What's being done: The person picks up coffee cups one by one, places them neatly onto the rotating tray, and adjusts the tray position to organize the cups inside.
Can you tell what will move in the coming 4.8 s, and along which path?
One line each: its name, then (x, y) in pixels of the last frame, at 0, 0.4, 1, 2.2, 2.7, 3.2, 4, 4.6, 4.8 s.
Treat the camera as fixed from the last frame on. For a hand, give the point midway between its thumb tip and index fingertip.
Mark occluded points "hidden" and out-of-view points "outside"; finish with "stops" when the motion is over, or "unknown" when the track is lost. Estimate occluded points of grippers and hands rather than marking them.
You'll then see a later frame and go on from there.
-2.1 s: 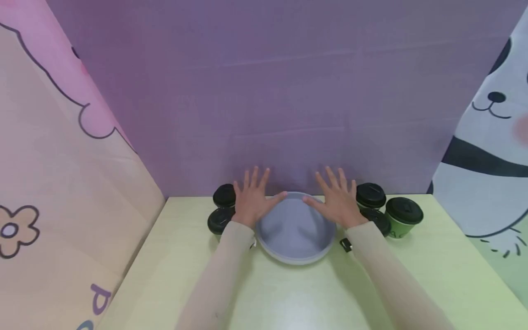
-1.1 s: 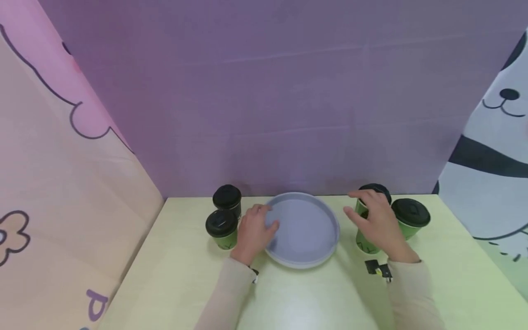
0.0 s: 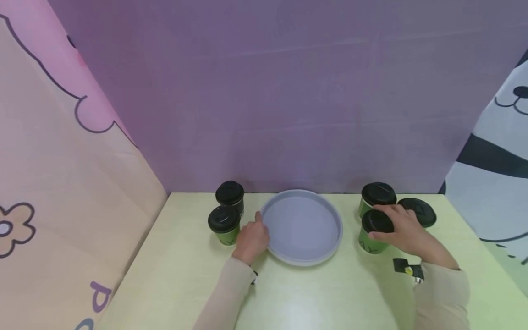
green coffee cup with black lid: (376, 231) (376, 232) (373, 232) (356, 216) (342, 216) (326, 219) (296, 224) (289, 224) (286, 224)
right hand: (372, 221) (373, 223) (370, 221) (354, 203) (342, 204) (326, 210) (294, 216) (287, 218) (284, 220)

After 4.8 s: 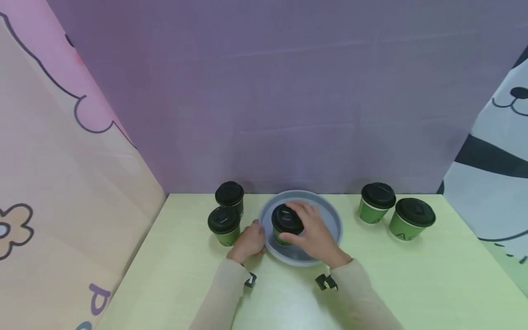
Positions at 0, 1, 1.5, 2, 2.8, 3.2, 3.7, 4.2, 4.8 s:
right hand: (284, 220) (281, 224) (281, 224) (284, 223) (384, 193) (414, 200) stops

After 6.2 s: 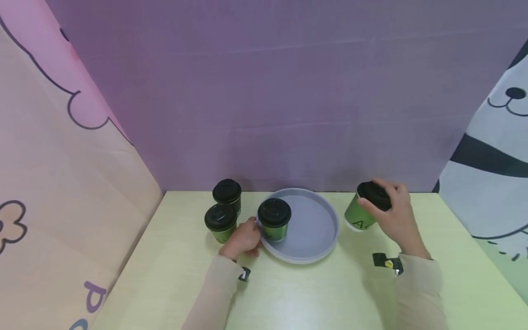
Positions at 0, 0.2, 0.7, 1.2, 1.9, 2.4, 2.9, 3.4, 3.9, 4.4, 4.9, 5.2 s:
green coffee cup with black lid: (274, 219) (274, 219) (273, 218) (273, 217) (272, 215) (272, 214) (273, 213) (271, 212) (272, 210) stops
green coffee cup with black lid: (367, 205) (361, 204) (352, 205) (340, 207) (325, 212) (319, 214) (312, 219) (304, 224) (298, 228) (296, 230) stops
right hand: (368, 189) (362, 190) (352, 191) (340, 194) (324, 202) (316, 206) (308, 212) (299, 218) (292, 224) (290, 226) stops

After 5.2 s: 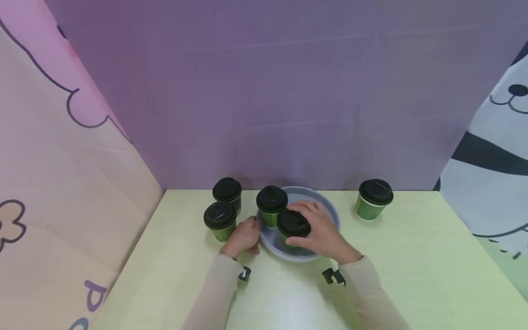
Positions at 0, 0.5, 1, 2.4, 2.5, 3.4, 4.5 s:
right hand: (288, 225) (287, 225) (297, 213) (375, 194) stops

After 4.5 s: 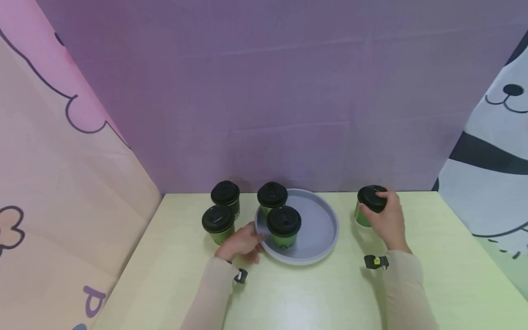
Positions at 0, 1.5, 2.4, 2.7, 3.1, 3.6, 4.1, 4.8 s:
green coffee cup with black lid: (284, 227) (279, 225) (278, 224) (278, 224) stops
green coffee cup with black lid: (371, 205) (371, 206) (368, 206) (367, 205) (364, 203) (357, 203) (351, 203) (339, 208)
left hand: (265, 232) (261, 228) (261, 226) (260, 225) (260, 224) (260, 222) (259, 221) (261, 230)
right hand: (371, 199) (370, 199) (368, 197) (366, 195) (364, 195) (357, 194) (351, 195) (339, 200)

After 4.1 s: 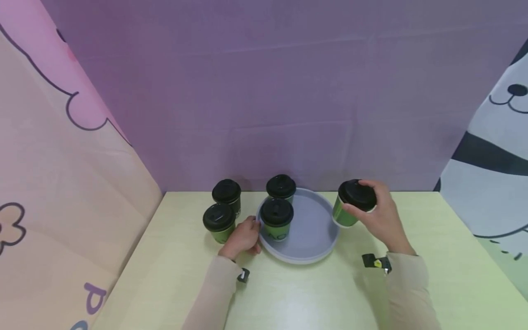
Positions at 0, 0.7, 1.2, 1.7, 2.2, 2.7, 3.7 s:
green coffee cup with black lid: (353, 203) (341, 208) (330, 214) (319, 220) (310, 225) (304, 228) (303, 232)
left hand: (260, 220) (262, 229) (261, 226) (259, 221) (260, 219) (259, 218) (265, 231)
right hand: (353, 195) (340, 200) (329, 205) (316, 212) (306, 219) (300, 223) (298, 229)

